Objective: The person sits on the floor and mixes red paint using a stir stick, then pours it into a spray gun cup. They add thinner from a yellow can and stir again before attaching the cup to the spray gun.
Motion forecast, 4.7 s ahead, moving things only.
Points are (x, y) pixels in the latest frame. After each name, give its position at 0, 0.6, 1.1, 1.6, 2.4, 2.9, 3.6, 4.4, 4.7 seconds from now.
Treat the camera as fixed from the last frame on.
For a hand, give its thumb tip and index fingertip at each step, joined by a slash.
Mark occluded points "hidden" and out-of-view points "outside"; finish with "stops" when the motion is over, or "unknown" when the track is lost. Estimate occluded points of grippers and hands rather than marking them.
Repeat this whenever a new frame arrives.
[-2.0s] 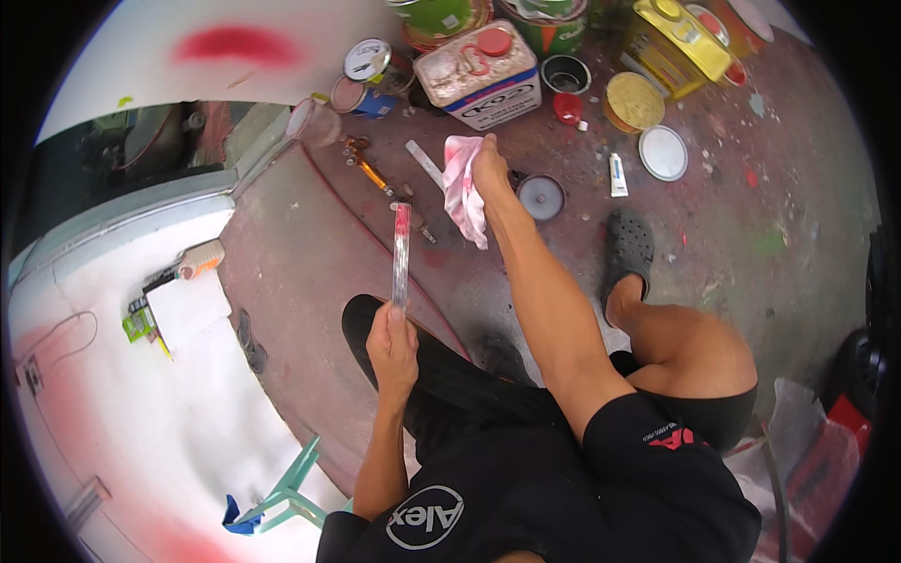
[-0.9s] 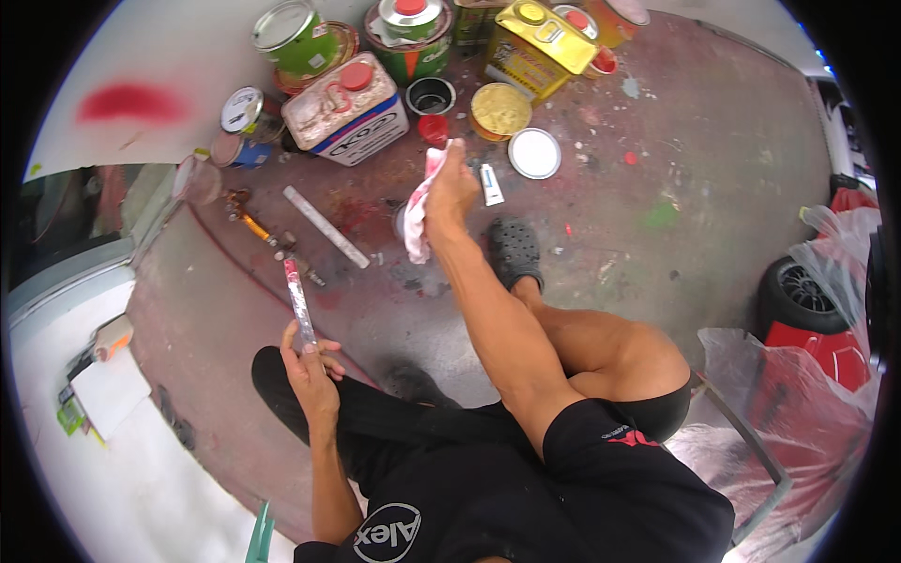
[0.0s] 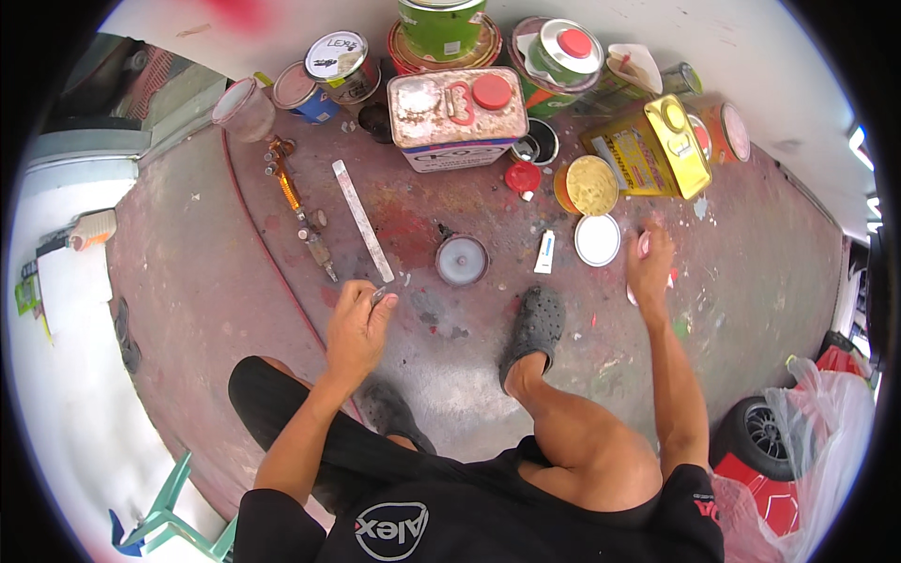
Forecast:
metal stir stick with red tip: (380, 293) (422, 289) (429, 301) (415, 322) (370, 263) (361, 283) (323, 355) (441, 250) (321, 315)
small green can with silver lid: (442, 20) (442, 20) (444, 12) (301, 27) (332, 136) stops
large red and yellow paint can: (443, 56) (443, 56) (443, 56) (443, 56) (443, 56) (443, 56) (412, 22) (556, 235) (502, 260)
paint-stained round gold and red can lid: (445, 51) (445, 51) (445, 51) (445, 51) (445, 51) (445, 51) outside (744, 199) (515, 255)
round gray spray cup lid: (462, 260) (462, 260) (462, 260) (462, 260) (462, 260) (462, 260) (462, 260) (458, 260) (310, 275)
left hand: (396, 298)/(381, 293) (429, 295)/(420, 293) (435, 307)/(421, 296) (426, 320)/(412, 308) (379, 268)/(368, 274) (365, 276)/(363, 282) (335, 339)/(338, 339) (444, 264)/(430, 265) (308, 295)/(306, 299)
right hand: (632, 235)/(646, 219) (518, 124)/(551, 72) (412, 21)/outside (274, 86)/outside (325, 171)/(328, 112) (385, 45)/(445, 13) (388, 32)/outside (566, 408)/(730, 2) (499, 331)/(482, 210)

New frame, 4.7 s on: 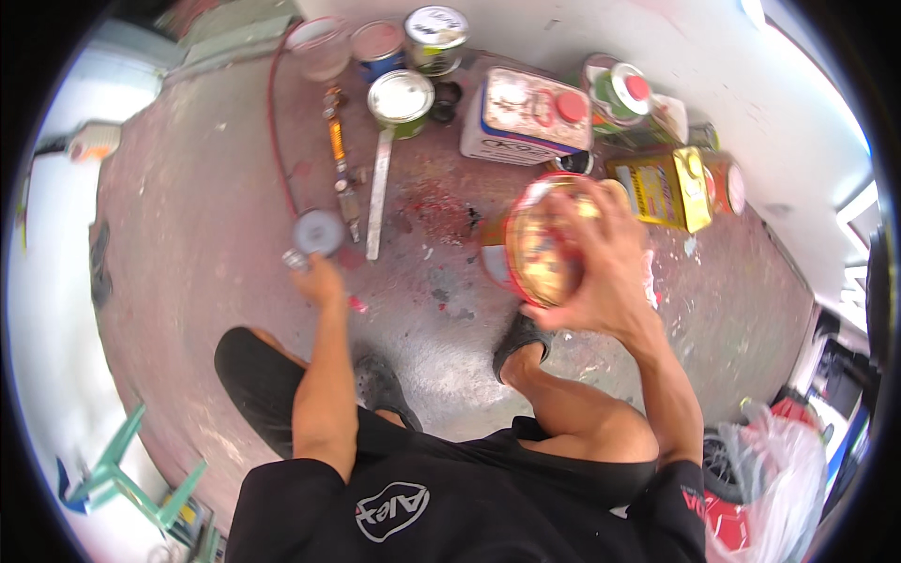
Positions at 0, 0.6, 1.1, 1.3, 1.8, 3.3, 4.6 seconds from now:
metal stir stick with red tip: (318, 277) (356, 278) (413, 269) (426, 285) (431, 303) (472, 223) (465, 223)
large red and yellow paint can: (546, 245) (485, 232) (495, 240) (502, 235) (497, 239) (500, 235) (525, 235)
paint-stained round gold and red can lid: (560, 242) (491, 231) (503, 240) (509, 234) (508, 236) (516, 236) (538, 261)
round gray spray cup lid: (318, 234) (278, 243) stops
left hand: (310, 255)/(304, 258) (343, 247)/(346, 248) (428, 227)/(430, 226) (443, 242)/(445, 238) (450, 251)/(443, 243) (472, 232)/(466, 237) (465, 227)/(463, 236)
right hand: (534, 306)/(551, 197) (495, 294)/(478, 197) (516, 292)/(491, 198) (486, 267)/(508, 180) (478, 258)/(501, 184) (494, 183)/(563, 190) (554, 217)/(573, 205)

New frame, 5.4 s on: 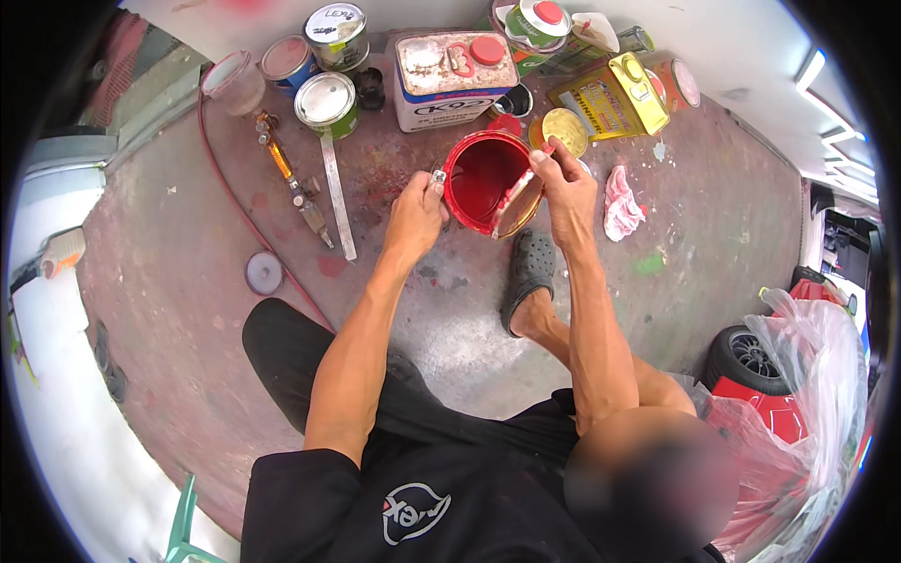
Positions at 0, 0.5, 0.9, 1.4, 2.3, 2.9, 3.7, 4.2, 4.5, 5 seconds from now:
metal stir stick with red tip: (438, 180) (447, 169) (443, 169) (453, 165) (357, 209) (387, 199) (406, 226) (422, 248) (495, 232) (455, 236)
large red and yellow paint can: (489, 182) (489, 182) (489, 182) (489, 182) (489, 182) (489, 182) (507, 167) (549, 186) (603, 191) (601, 168)
paint-stained round gold and red can lid: (520, 198) (526, 195) (494, 177) (498, 170) (523, 276) (424, 267) stops
left hand: (438, 182)/(440, 194) (446, 171)/(448, 184) (443, 170)/(444, 179) (448, 167)/(449, 176) (370, 158)/(375, 170) (403, 195)/(390, 213) (449, 236)/(433, 200) (471, 261)/(457, 211) (514, 251)/(499, 189) (483, 221)/(483, 219)
right hand: (534, 148)/(547, 142) (542, 146)/(556, 137) (456, 171)/(534, 127) (466, 200)/(536, 128) (575, 259)/(522, 243) (500, 276)/(515, 277) (479, 234)/(513, 159) (518, 256)/(570, 175) (555, 270)/(593, 192) (578, 244)/(622, 172)

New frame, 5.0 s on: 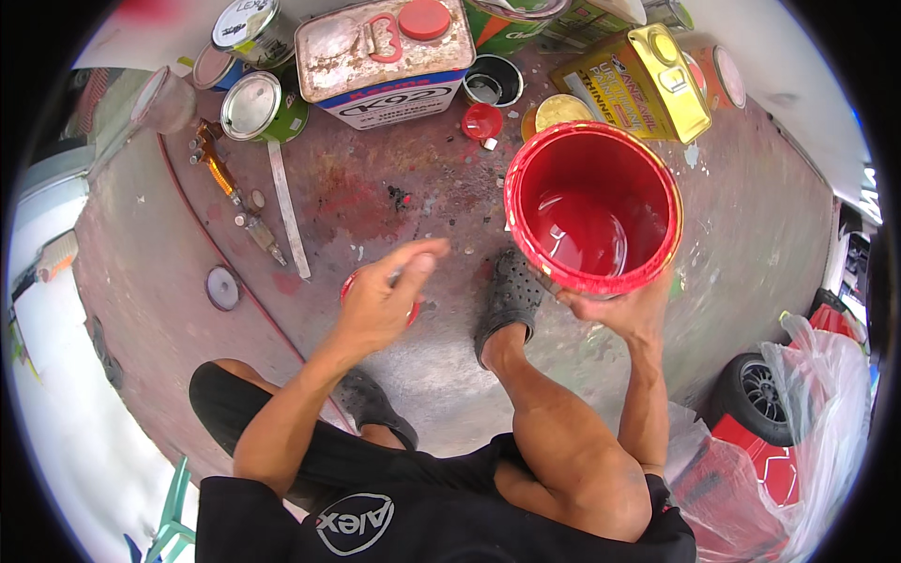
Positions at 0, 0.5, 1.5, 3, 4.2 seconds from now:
metal stir stick with red tip: (394, 279) (434, 159) (436, 188) (289, 221) (461, 211)
large red and yellow paint can: (593, 210) (583, 175) (562, 213) (525, 205) (543, 248)
small plastic cup of red paint: (481, 122) (481, 122) (452, 180) (310, 170) (472, 203)
left hand: (428, 262)/(438, 251) (465, 175)/(434, 144) (468, 198)/(435, 162) (356, 191)/(302, 147) (485, 223)/(463, 178)
right hand: (557, 298)/(637, 197) (581, 246)/(651, 143) (567, 295)/(637, 179) (507, 301)/(580, 198) (554, 325)/(618, 209)

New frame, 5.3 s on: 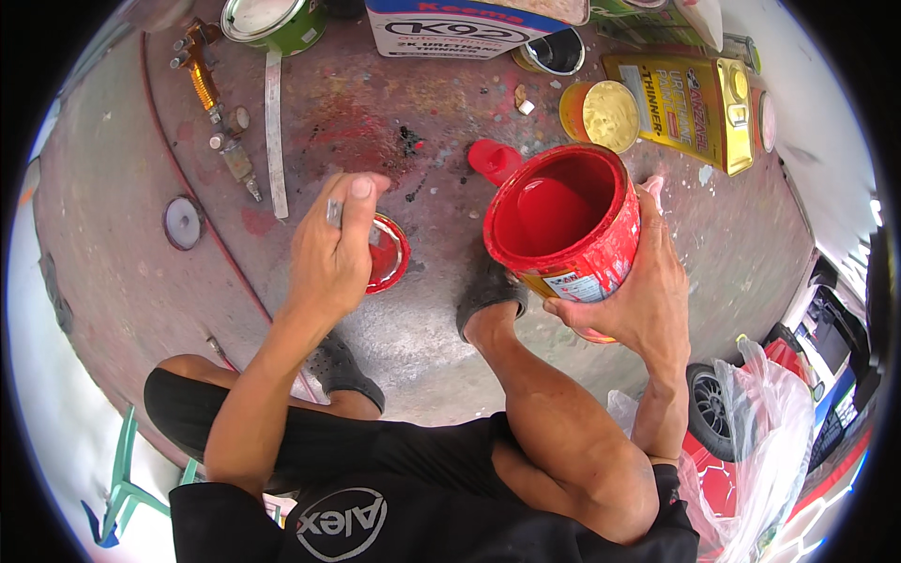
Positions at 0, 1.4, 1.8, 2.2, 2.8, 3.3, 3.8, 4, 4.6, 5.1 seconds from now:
metal stir stick with red tip: (342, 217) (354, 260) (355, 260) (353, 260) (351, 260) (355, 256) (437, 233) (481, 233) (493, 230) (476, 165)
large red and yellow paint can: (567, 232) (570, 231) (572, 232) (574, 232) (573, 233) (572, 231) (560, 226) (564, 229) (564, 235) (618, 261)
left hand: (362, 181)/(378, 185) (361, 270)/(368, 230) (362, 271)/(368, 231) unknown
right hand: (562, 301)/(644, 186) (563, 298)/(644, 181) (565, 299)/(647, 182) (567, 299)/(648, 181) (568, 299)/(651, 177) (568, 297)/(646, 182) (554, 299)/(635, 200) (553, 300)/(640, 212) (544, 303)/(641, 229) (566, 331)/(653, 262)

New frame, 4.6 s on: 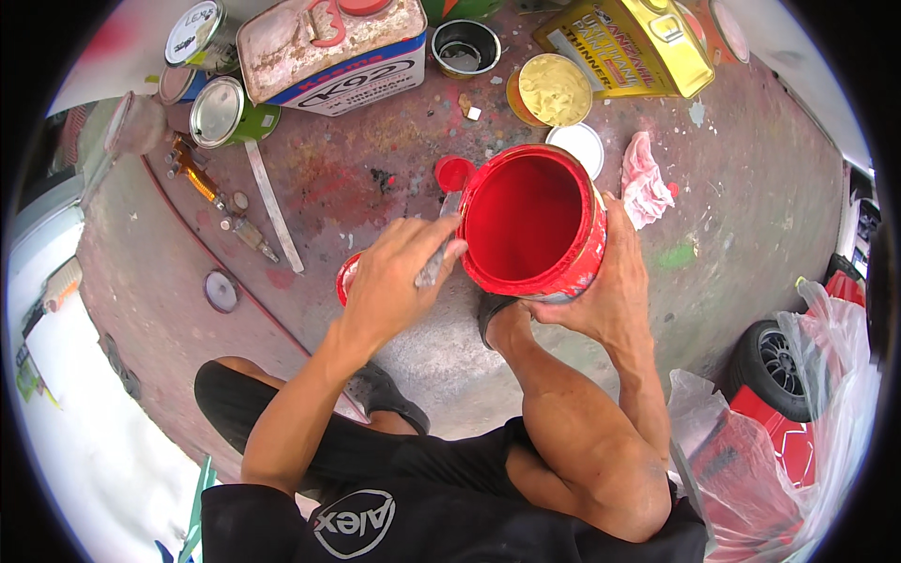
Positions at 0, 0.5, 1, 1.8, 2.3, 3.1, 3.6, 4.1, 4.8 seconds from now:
metal stir stick with red tip: (442, 242) (434, 185) (434, 175) stops
large red and yellow paint can: (534, 224) (596, 235) (683, 66) hidden outside outside stops
paint-stained round gold and red can lid: (356, 279) (356, 279) (356, 279) (356, 279) (356, 279) (356, 279) (387, 283) (215, 202) outside
left hand: (459, 251)/(454, 214) (452, 174)/(443, 169) (457, 177)/(436, 162) unknown
right hand: (534, 296)/(607, 193) (554, 319)/(641, 224) (671, 199)/(735, 121) unknown

